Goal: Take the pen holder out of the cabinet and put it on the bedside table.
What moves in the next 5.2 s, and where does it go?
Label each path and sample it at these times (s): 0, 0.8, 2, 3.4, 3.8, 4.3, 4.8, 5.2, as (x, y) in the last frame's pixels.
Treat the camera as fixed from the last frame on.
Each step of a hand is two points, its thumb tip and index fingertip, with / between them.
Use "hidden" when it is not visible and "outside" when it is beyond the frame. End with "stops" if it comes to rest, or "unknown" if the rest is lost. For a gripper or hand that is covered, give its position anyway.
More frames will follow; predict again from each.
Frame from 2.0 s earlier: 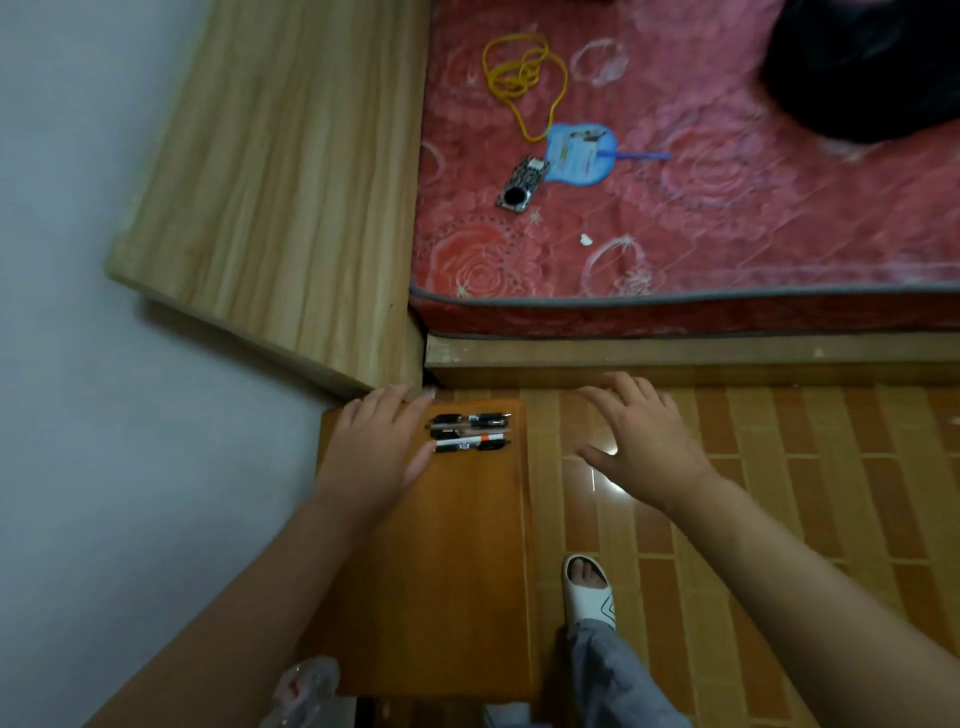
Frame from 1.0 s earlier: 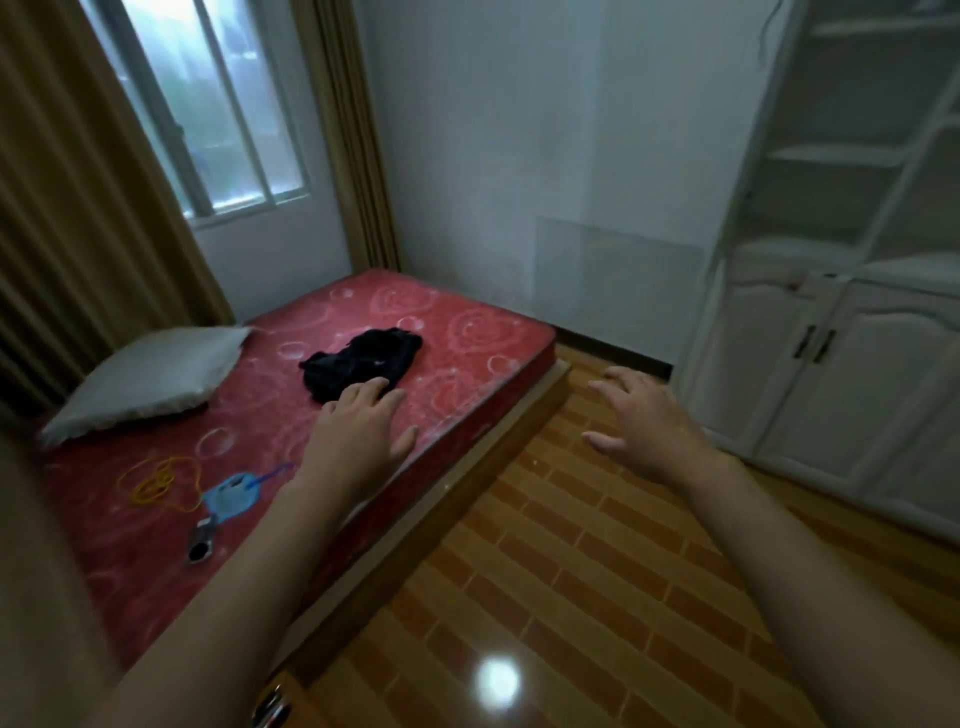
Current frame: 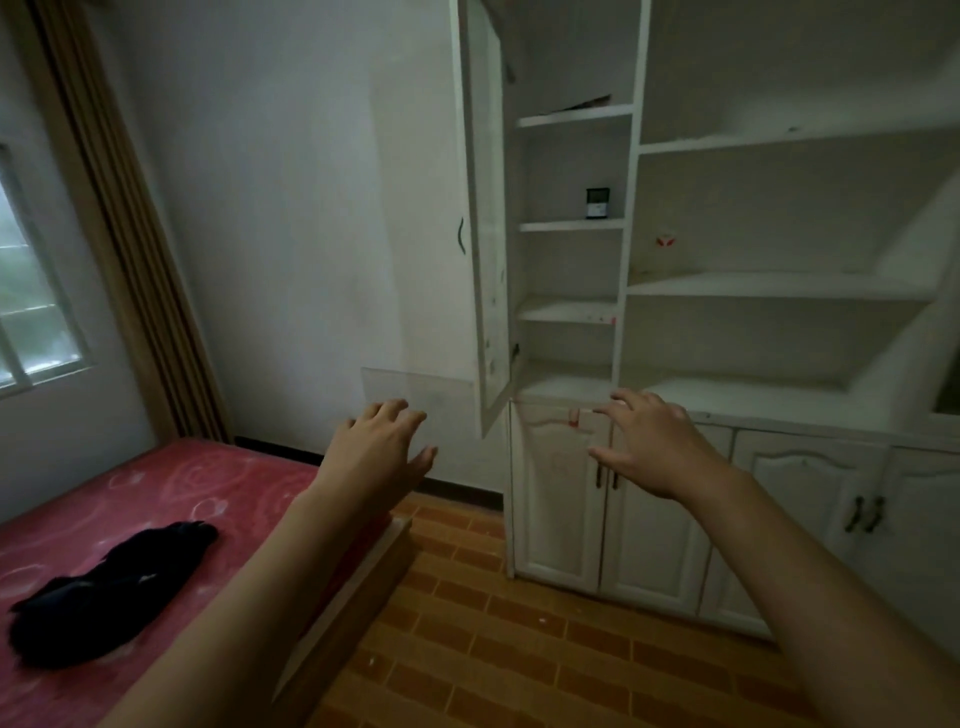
left hand: (438, 444)/(427, 404) (521, 320)/(518, 300) (578, 251)/(575, 237) (566, 213)/(562, 222) stops
right hand: (586, 444)/(597, 407) (618, 333)/(631, 313) (614, 248)/(615, 232) (581, 198)/(592, 186) (583, 202)/(594, 199) (579, 196)/(588, 188) (586, 202)/(593, 185) (585, 195)/(591, 175)

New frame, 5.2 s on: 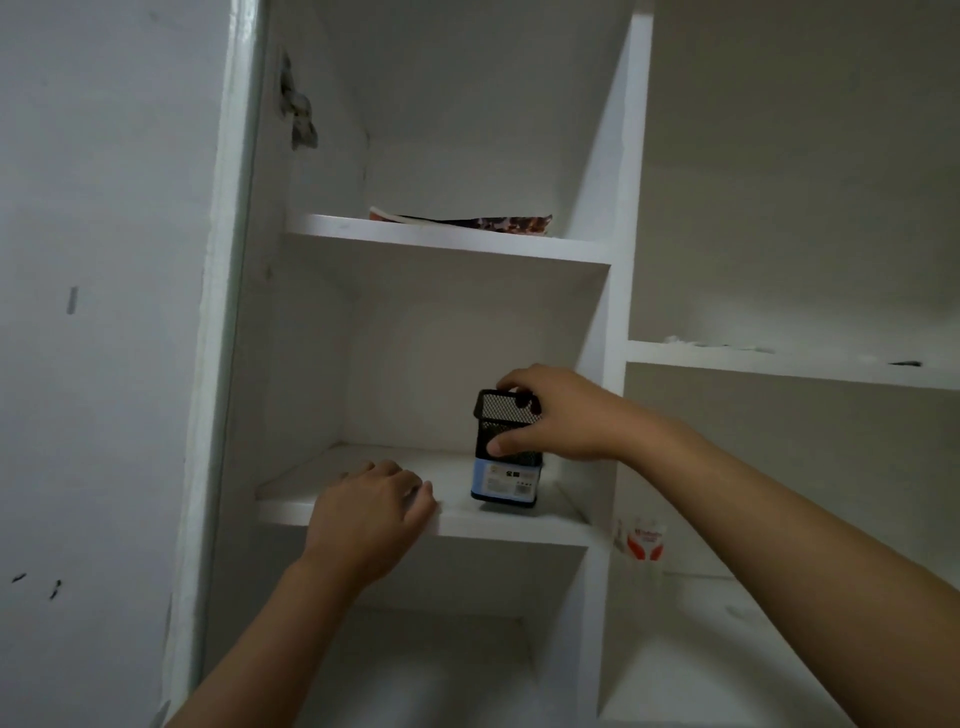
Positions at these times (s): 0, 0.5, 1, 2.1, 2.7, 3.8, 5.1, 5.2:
black mesh pen holder with blue label: (507, 449) (604, 620) outside hidden hidden hidden hidden hidden
left hand: (425, 482)/(419, 486) (490, 637)/(481, 570) outside unknown
right hand: (489, 444)/(498, 387) (588, 645)/(566, 523) outside unknown

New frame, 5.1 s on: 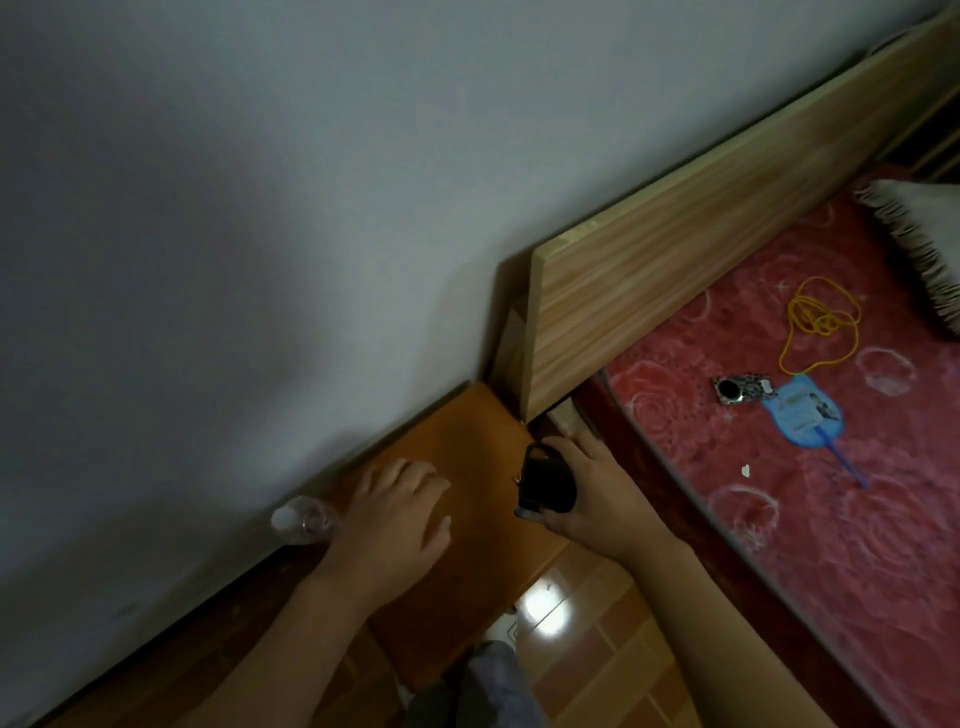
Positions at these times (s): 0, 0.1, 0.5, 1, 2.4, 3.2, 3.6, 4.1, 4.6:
black mesh pen holder with blue label: (546, 480) (540, 468) (515, 441) (512, 453) stops
left hand: (449, 514)/(450, 481) (451, 500)/(452, 473) (459, 476)/(457, 460) (453, 484)/(450, 474) (469, 468)/(464, 454) (451, 491)/(448, 478) (451, 490)/(447, 477) (463, 445)/(458, 423) (593, 473)/(582, 418)
right hand: (526, 513)/(541, 439) (525, 494)/(535, 429) (521, 463)/(505, 412) (524, 463)/(497, 423) (544, 458)/(509, 411) (529, 456)/(503, 426) (545, 453)/(500, 420) (594, 458)/(558, 400) (791, 606)/(777, 481)

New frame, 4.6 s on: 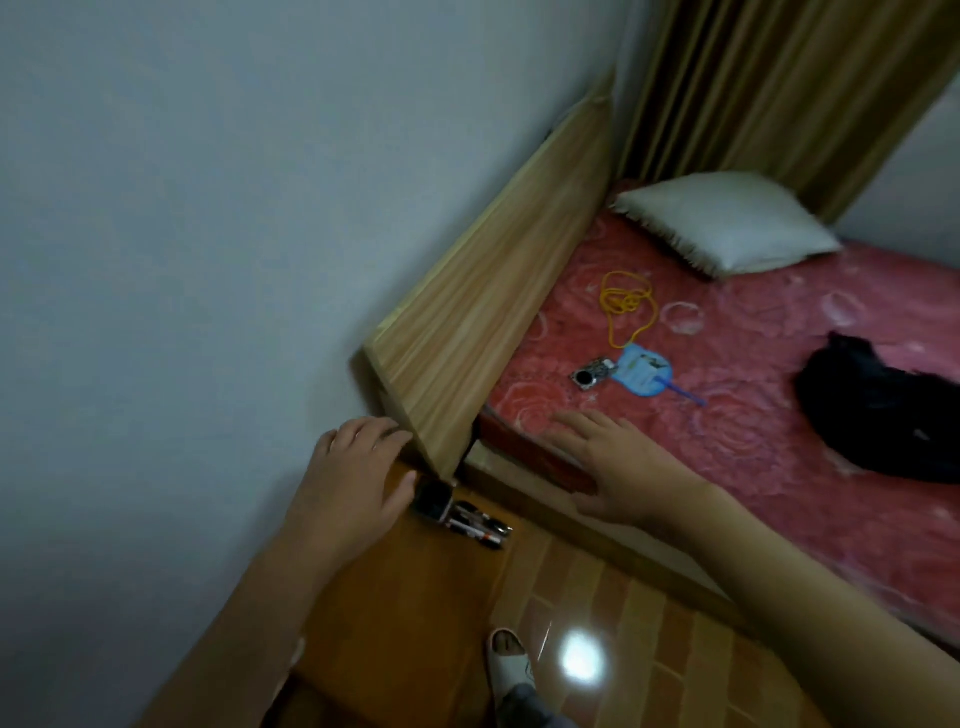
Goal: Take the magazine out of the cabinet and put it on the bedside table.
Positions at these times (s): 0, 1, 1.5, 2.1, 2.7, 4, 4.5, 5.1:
left hand: (413, 469)/(407, 440) outside unknown

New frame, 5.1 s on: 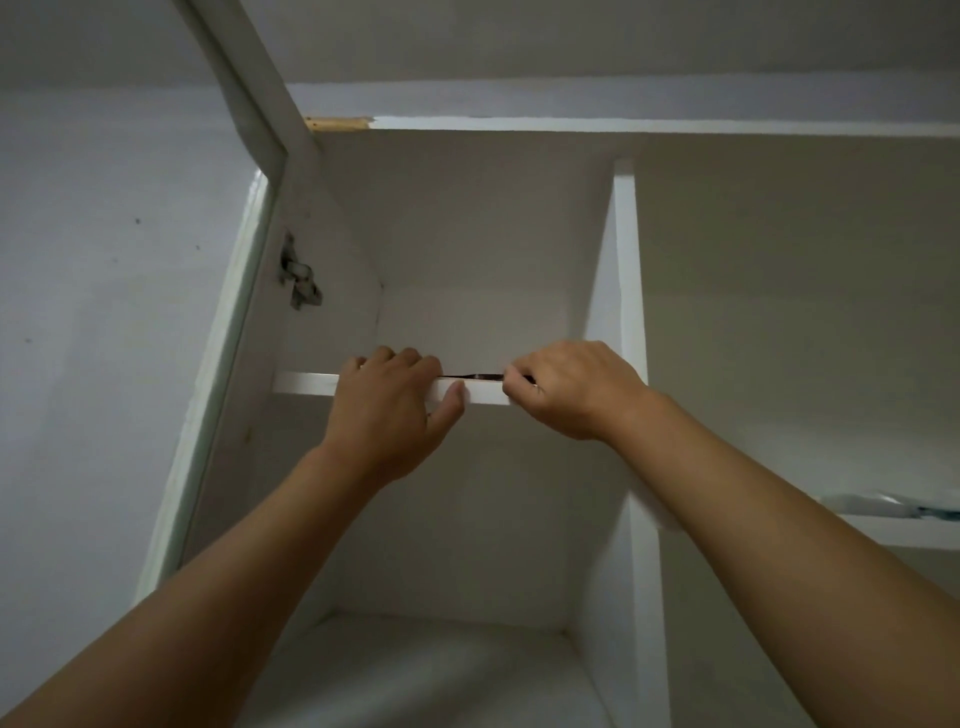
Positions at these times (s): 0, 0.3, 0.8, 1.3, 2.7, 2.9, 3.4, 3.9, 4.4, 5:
magazine with red Chinese title: (470, 377) (476, 379) (472, 383) (444, 366) (442, 368) (438, 381) (458, 440) (495, 602) outside hidden
left hand: (457, 384)/(428, 395) (454, 382)/(428, 395) (435, 386)/(428, 380) (418, 395)/(415, 391) (408, 407)/(378, 368) (396, 421)/(370, 383) (396, 498)/(369, 453) (410, 697)/(384, 619) outside unknown
right hand: (512, 366)/(542, 397) (512, 365)/(553, 408) (513, 363)/(564, 408) (488, 384)/(498, 372) (484, 411)/(513, 344) (484, 418)/(512, 352) (508, 505)/(540, 414) (565, 673)/(597, 574) outside unknown

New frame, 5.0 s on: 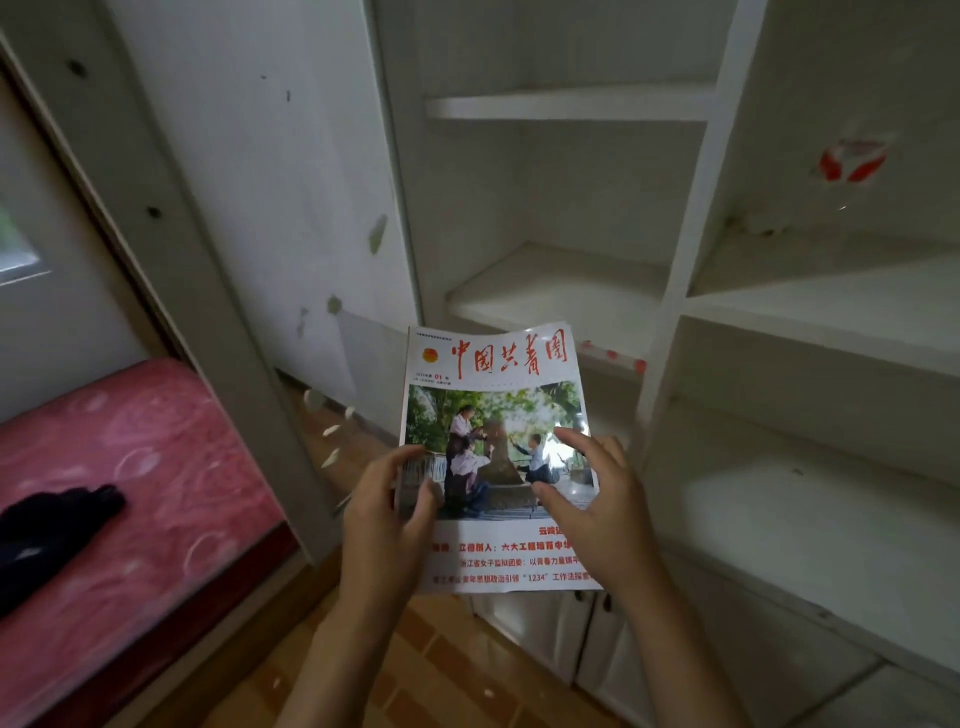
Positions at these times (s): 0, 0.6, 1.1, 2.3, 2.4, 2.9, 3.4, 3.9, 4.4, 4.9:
magazine with red Chinese title: (497, 455) (272, 655) outside hidden hidden hidden hidden hidden hidden hidden
left hand: (431, 484)/(425, 450) outside/(166, 687) unknown
right hand: (539, 482)/(553, 431) (332, 665)/(340, 594) outside unknown

